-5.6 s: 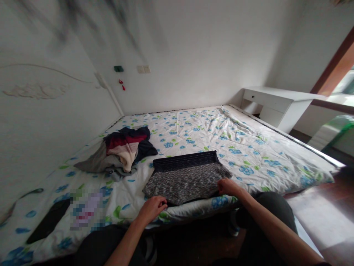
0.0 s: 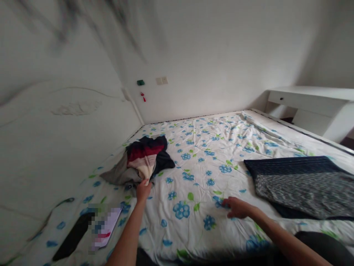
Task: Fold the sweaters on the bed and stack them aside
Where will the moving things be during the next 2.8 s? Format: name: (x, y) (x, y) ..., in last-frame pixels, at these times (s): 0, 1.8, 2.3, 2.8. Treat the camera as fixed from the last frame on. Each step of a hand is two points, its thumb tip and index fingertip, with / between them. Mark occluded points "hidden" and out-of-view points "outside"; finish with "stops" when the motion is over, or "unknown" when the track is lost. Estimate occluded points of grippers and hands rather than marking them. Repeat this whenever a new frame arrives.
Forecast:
cream, burgundy and navy striped sweater: (145, 157) (196, 184) (201, 187) (202, 191)
left hand: (152, 184)/(151, 180) (207, 184)/(208, 187) (194, 174)/(192, 178) (205, 190)/(202, 173)
right hand: (229, 211)/(223, 205) (217, 194)/(217, 195) (222, 181)/(222, 186) (221, 179)/(219, 174)

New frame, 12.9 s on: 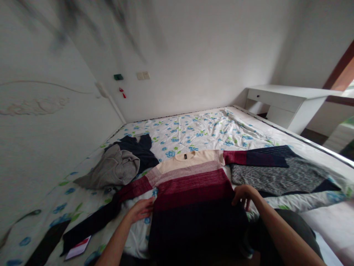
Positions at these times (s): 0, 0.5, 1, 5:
left hand: (157, 195)/(153, 200) (161, 204)/(153, 205) (159, 169)/(158, 166) (157, 192)/(161, 190)
right hand: (234, 210)/(234, 203) (234, 194)/(236, 193) (215, 168)/(214, 161) (221, 174)/(219, 173)

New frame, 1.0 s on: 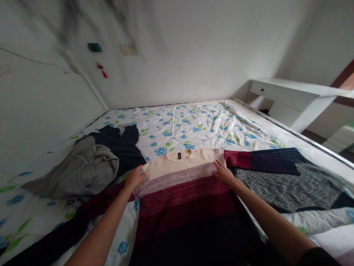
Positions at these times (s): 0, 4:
left hand: (145, 173)/(143, 168) (141, 204)/(146, 199)
right hand: (214, 173)/(213, 164) (221, 180)/(218, 178)

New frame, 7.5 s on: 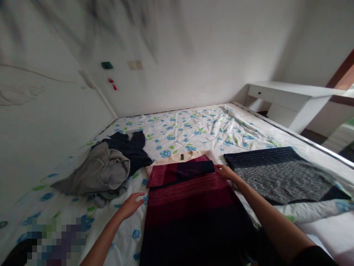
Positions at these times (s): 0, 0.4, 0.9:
left hand: (148, 198)/(146, 196) (153, 199)/(156, 191) (153, 197)/(154, 189)
right hand: (214, 172)/(211, 169) (211, 169)/(209, 167) (214, 163)/(216, 164)

